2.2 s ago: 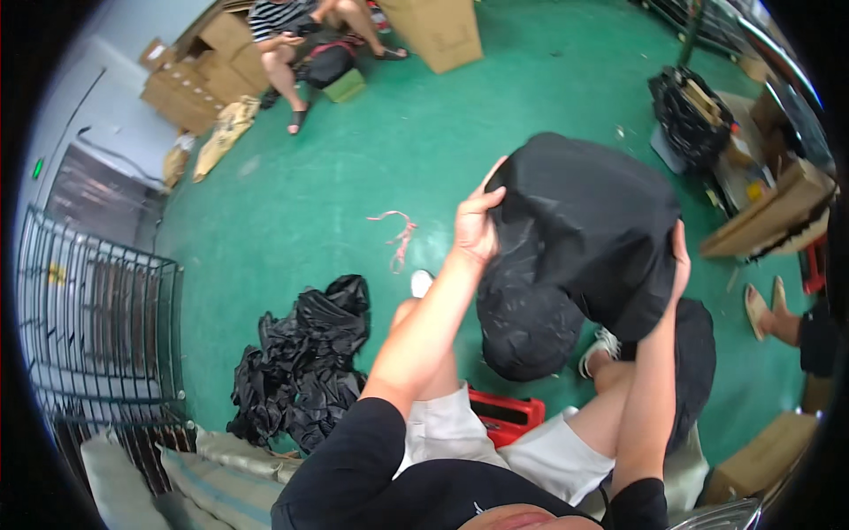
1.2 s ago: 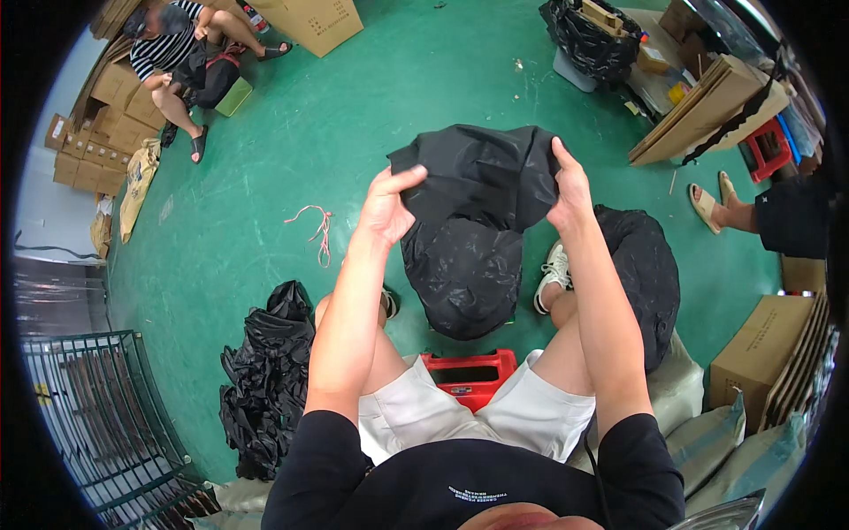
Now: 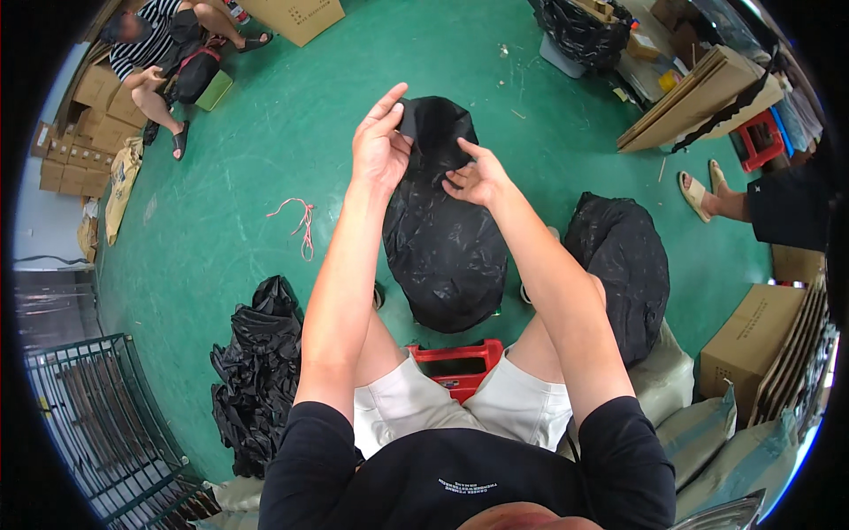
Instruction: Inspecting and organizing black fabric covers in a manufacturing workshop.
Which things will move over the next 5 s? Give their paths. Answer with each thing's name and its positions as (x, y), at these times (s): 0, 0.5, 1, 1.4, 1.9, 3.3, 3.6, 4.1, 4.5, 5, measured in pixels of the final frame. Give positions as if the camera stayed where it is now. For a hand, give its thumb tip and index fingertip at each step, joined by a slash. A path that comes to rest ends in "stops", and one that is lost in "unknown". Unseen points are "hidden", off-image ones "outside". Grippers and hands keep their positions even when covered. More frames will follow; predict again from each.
black fabric cover: (435, 139) (437, 106) (441, 166) (446, 223) stops
left hand: (401, 105)/(404, 88) (368, 62)/(374, 52) (381, 182)/(374, 180) (400, 257)/(384, 257) (412, 274)/(412, 285) (466, 403)/(461, 398) (617, 431)/(615, 407) (616, 465)/(621, 426) stops
right hand: (461, 139)/(454, 163) (509, 57)/(498, 61) (494, 174)/(501, 182) (497, 248)/(505, 254) (498, 256)/(500, 265) (590, 173)/(584, 182) (640, 214)/(632, 207) (657, 234)/(651, 224) (660, 230)/(650, 218) (661, 228)/(650, 217)

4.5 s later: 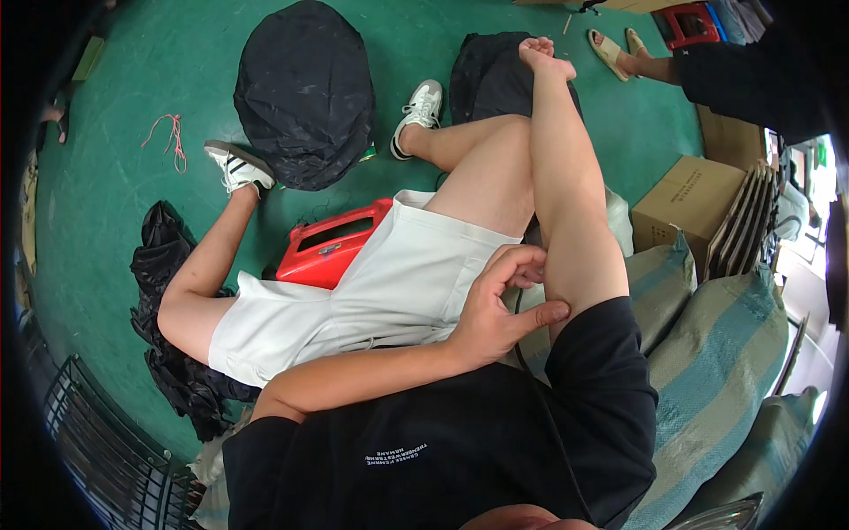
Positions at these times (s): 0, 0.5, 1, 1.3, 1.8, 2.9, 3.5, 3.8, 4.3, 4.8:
left hand: (563, 311)/(547, 254) (561, 316)/(550, 256) (562, 317)/(552, 264) (565, 310)/(548, 246) (556, 305)/(548, 256) (549, 300)/(546, 258) (549, 298)/(546, 259) (549, 298)/(546, 257) (550, 293)/(544, 250) (550, 290)/(542, 250)
right hand: (566, 62)/(552, 49) (566, 60)/(551, 46) (567, 61)/(550, 47) (567, 58)/(550, 44) (561, 56)/(543, 41) (560, 49)/(539, 34) unknown

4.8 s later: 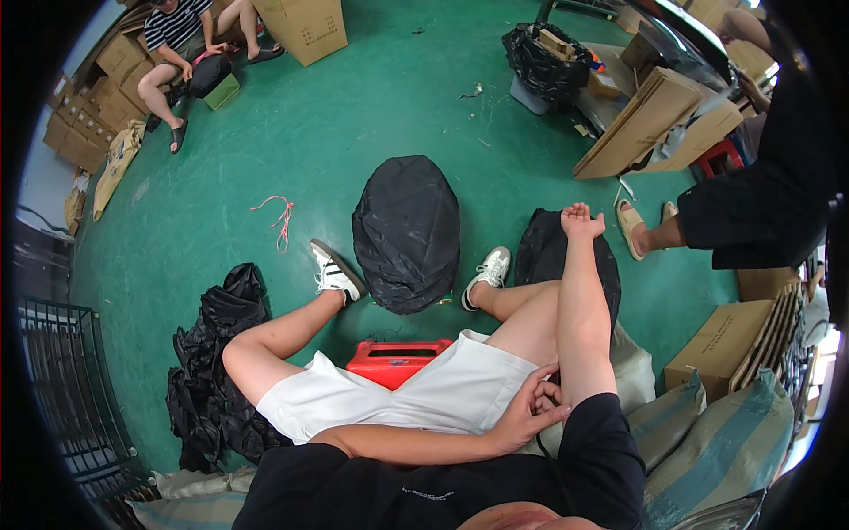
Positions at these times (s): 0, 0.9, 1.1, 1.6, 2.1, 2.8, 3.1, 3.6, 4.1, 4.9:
left hand: (567, 403)/(565, 377) (560, 402)/(565, 377) (562, 400)/(571, 376) (573, 397)/(582, 377) (481, 337)/(488, 330) (258, 336)/(242, 344) (263, 336)/(246, 342) (271, 340)/(248, 343) (280, 334)/(253, 337) (281, 331)/(255, 334)
right hand: (603, 216)/(586, 206) (600, 201)/(584, 196) (600, 199)/(583, 195) (597, 193)/(581, 191) (593, 191)/(578, 191) (596, 170)/(583, 169) (590, 163)/(578, 163) (590, 169)/(579, 168) stops

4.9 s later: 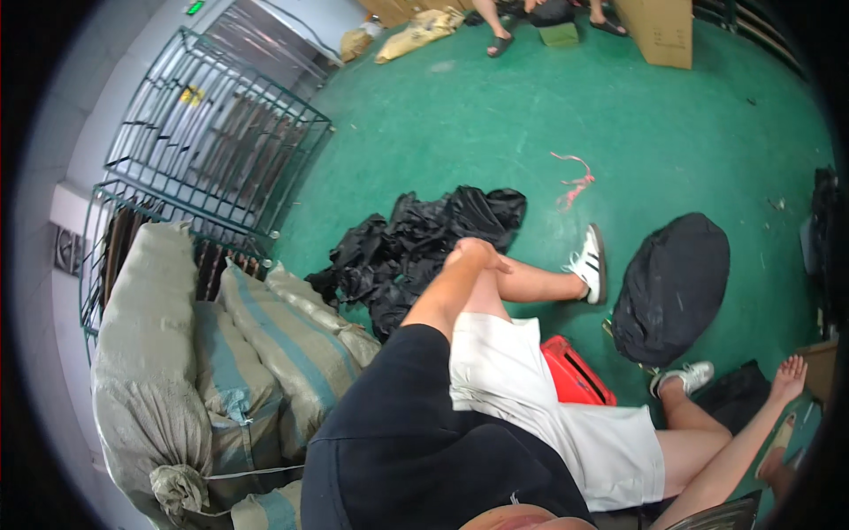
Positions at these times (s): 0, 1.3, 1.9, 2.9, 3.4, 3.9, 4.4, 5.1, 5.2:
left hand: (511, 272)/(484, 254) (544, 309)/(543, 271) (497, 251)/(479, 251) (459, 376)/(459, 334) (479, 378)/(508, 380) (465, 385)/(488, 365) (450, 241)/(445, 236) (456, 326)/(432, 319) (465, 325)/(441, 322)
right hand: (805, 364)/(800, 356) (805, 360)/(801, 352) (808, 372)/(804, 363) (812, 344)/(807, 335) (806, 301)/(796, 303) (780, 301)/(780, 298) (777, 340)/(775, 337) (749, 411)/(747, 417) (758, 417)/(757, 423)

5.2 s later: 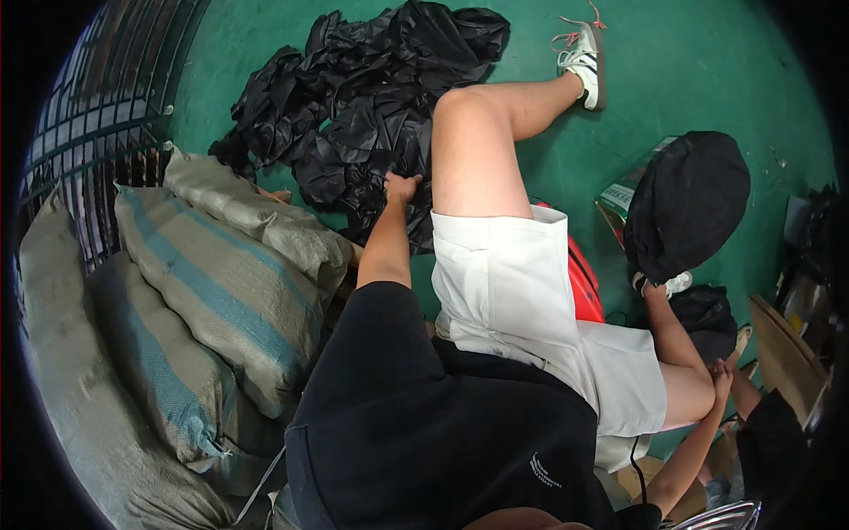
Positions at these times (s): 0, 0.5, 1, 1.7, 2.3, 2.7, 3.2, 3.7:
black fabric cover: (378, 166) (369, 152) (380, 129) (531, 105) (574, 189) (573, 185) stops
left hand: (419, 177)/(386, 173) (376, 158)/(374, 162) (341, 80)/(350, 80) (534, 150)/(527, 144) (543, 217)/(544, 214) (536, 217)/(538, 209) (539, 214)/(535, 207) (532, 208)/(529, 204)
right hand: (718, 356)/(716, 361) (719, 349)/(718, 357) (715, 323)/(711, 328) (708, 329)/(705, 333) (712, 323)/(708, 327) (707, 304)/(705, 304) (600, 261)/(601, 248) (602, 242)/(607, 226)

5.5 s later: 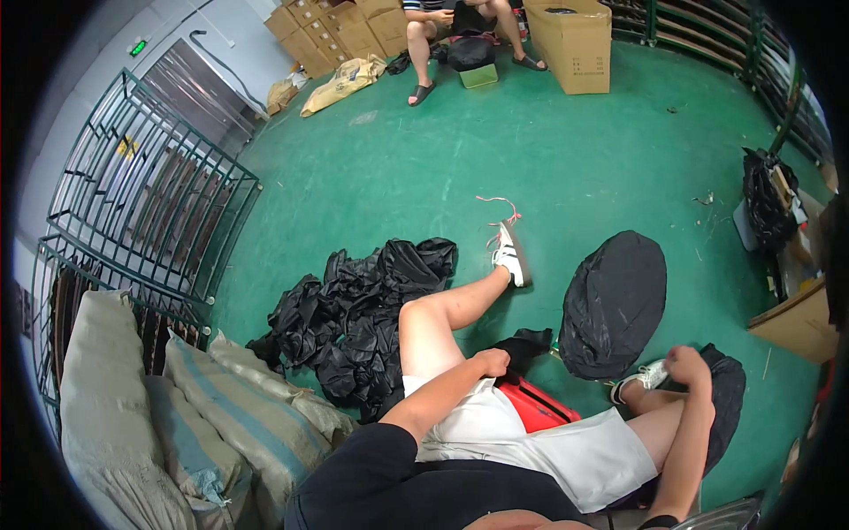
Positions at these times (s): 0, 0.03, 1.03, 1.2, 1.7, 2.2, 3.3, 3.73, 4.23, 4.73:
right hand: (665, 359)/(667, 354) (674, 353)/(676, 348) (647, 349)/(650, 346) (645, 351)/(648, 346) (643, 352)/(646, 345) (643, 350)/(646, 342) (645, 359)/(646, 352) (644, 355)/(644, 348) (641, 355)/(644, 349) (607, 373)/(610, 370)

